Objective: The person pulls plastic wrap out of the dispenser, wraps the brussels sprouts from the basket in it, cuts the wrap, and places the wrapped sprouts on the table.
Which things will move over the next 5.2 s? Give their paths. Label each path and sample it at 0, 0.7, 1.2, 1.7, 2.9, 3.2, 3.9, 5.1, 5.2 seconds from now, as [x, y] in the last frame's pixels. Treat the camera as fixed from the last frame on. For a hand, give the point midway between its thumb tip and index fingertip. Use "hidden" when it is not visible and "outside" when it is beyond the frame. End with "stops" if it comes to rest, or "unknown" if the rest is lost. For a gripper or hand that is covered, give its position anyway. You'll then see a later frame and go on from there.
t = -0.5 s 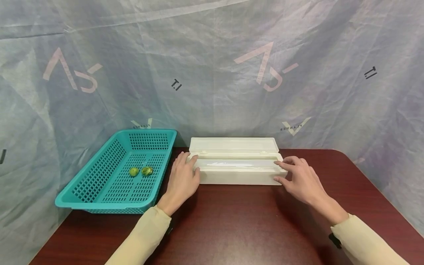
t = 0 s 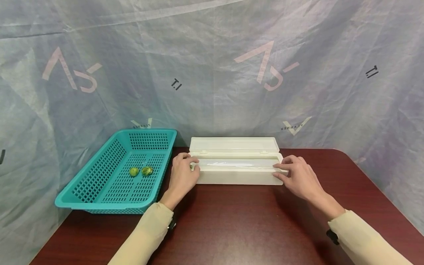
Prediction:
clear plastic wrap sheet: [236, 164] [236, 164] [237, 162] [238, 160] [237, 158] [237, 156] [237, 153] [238, 147] [238, 147]
left hand: [198, 164] [200, 162] [206, 163] [203, 158] [199, 153] [198, 150] [199, 145] [197, 134] [197, 133]
right hand: [275, 171] [275, 168] [276, 160] [276, 159] [277, 153] [277, 151] [278, 144] [284, 132] [284, 131]

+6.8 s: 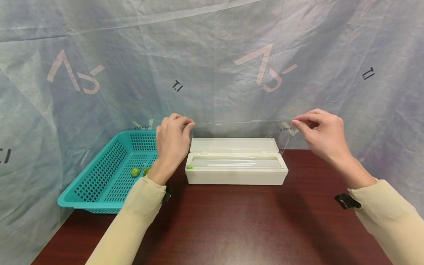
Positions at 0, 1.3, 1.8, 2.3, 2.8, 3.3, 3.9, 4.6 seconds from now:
clear plastic wrap sheet: [240, 141] [242, 149] [242, 153] [242, 155] [242, 169] [242, 186] [241, 200] [240, 203]
left hand: [194, 124] [190, 139] [189, 145] [188, 148] [188, 168] [190, 198] [194, 223] [194, 230]
right hand: [294, 122] [308, 143] [311, 149] [313, 152] [313, 183] [310, 207] [301, 232] [290, 239]

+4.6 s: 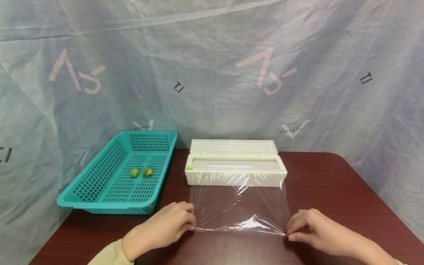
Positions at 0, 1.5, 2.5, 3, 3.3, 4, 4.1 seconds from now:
left hand: [194, 231] [197, 219] [195, 217] [195, 213] [179, 188] [146, 143] [146, 143]
right hand: [289, 240] [279, 222] stops

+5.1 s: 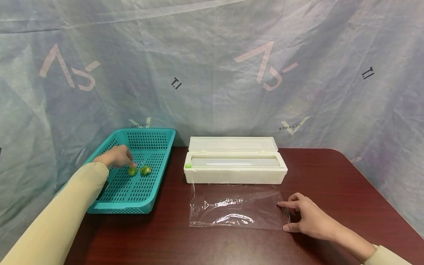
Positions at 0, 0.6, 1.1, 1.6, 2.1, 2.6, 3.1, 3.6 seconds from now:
green brussels sprout: [132, 171] [133, 171] [133, 172] [133, 173] [133, 173] [133, 169] [140, 161] hidden
left hand: [135, 166] [134, 170] [136, 173] [133, 175] [134, 175] [135, 170] [143, 163] unknown

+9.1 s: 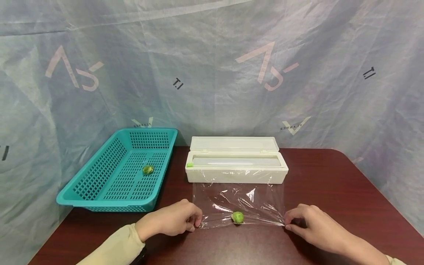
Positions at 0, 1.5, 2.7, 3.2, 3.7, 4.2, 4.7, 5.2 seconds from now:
clear plastic wrap sheet: [239, 203] [239, 200] [237, 196] [240, 195] [239, 195] stops
left hand: [194, 230] [195, 223] [224, 215] [241, 215] [241, 210] [239, 209] [237, 209] [236, 207]
right hand: [287, 229] [286, 220] [280, 211] [281, 212] [283, 210] [254, 215] [239, 216] [236, 216]

